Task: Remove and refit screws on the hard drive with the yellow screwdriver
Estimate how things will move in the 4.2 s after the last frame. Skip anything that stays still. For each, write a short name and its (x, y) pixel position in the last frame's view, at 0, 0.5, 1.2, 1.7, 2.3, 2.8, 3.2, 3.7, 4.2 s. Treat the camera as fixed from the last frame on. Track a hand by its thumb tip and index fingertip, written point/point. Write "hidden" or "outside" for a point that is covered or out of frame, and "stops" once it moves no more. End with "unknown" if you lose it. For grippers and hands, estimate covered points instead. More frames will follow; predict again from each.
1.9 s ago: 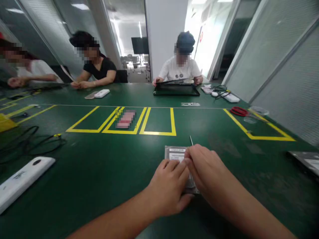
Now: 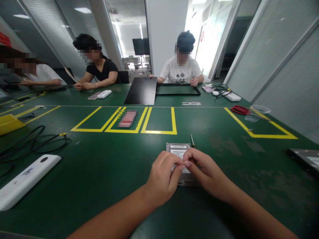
left hand: (181, 165)/(183, 166) (181, 166)/(183, 167) (171, 155)/(174, 155) (162, 144)/(163, 147) (165, 146)/(167, 149) (166, 147)/(166, 149) (169, 149)/(168, 150) (182, 162)/(182, 163) (187, 170)/(189, 172)
right hand: (185, 161)/(185, 166) (184, 162)/(184, 167) (188, 159)/(181, 154) (200, 153)/(200, 152) (198, 152)/(195, 154) (197, 156)/(199, 154) (197, 146)/(198, 149) stops

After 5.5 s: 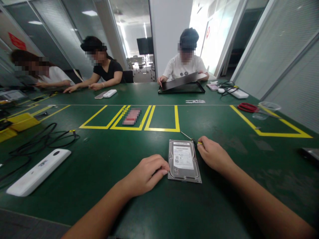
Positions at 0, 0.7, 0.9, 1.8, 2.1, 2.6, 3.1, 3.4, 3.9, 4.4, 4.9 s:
yellow and black screwdriver: (195, 142) (196, 142) (196, 142) (197, 140) (199, 136) (202, 134) (207, 136) (199, 130) (183, 145) (179, 151) (178, 151)
left hand: (165, 170)/(169, 172) (170, 178)/(168, 178) (170, 180)/(168, 180) (171, 180)/(170, 180) (168, 180)/(170, 181) (167, 180)/(170, 181) (167, 180)/(169, 181) (167, 179)/(169, 181) (167, 180)/(168, 178) (167, 182)/(168, 177) (168, 182)/(168, 178)
right hand: (199, 143)/(199, 146) (199, 143)/(199, 146) (199, 144)/(199, 146) (199, 141)/(199, 143) (202, 137)/(201, 137) (205, 136)/(206, 134) (216, 131)/(210, 126) (205, 124)/(198, 121) (183, 140)/(179, 134) (174, 152)/(174, 143) (173, 154)/(174, 143)

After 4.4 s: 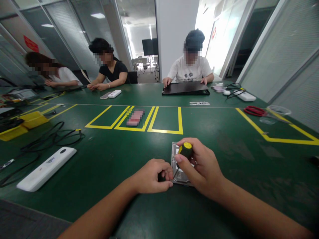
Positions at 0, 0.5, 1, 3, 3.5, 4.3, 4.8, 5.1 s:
yellow and black screwdriver: (183, 156) (182, 156) (182, 156) (176, 160) (173, 164) (173, 166) stops
right hand: (177, 156)/(178, 147) (176, 158)/(178, 147) (173, 160)/(176, 146) (171, 158)/(173, 153) (170, 158)/(172, 156) (178, 161)/(173, 160) (172, 161)/(170, 156) (180, 161)/(175, 159)

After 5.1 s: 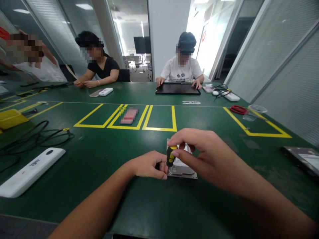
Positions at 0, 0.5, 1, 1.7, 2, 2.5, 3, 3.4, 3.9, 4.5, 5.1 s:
left hand: (166, 179)/(166, 173) (167, 179)/(163, 176) (167, 180)/(167, 174) (167, 180)/(168, 177) (167, 180)/(167, 176) (167, 180)/(168, 176) (167, 179)/(166, 176) (174, 180)/(167, 172) stops
right hand: (176, 152)/(172, 151) (166, 155)/(168, 155) (170, 149)/(166, 149) (166, 150)/(167, 145) (168, 149)/(168, 148) (166, 150)/(168, 149) (168, 149)/(167, 146) (168, 151)/(167, 148) (166, 152)/(169, 148) (166, 153)/(167, 149) (167, 151)/(171, 148)

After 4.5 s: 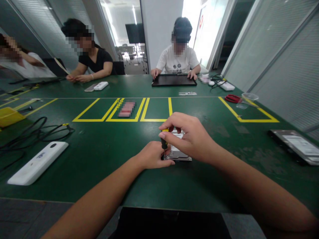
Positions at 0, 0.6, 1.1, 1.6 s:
left hand: (173, 163)/(169, 155) (172, 163)/(163, 157) (166, 164)/(164, 157) (164, 161)/(162, 158)

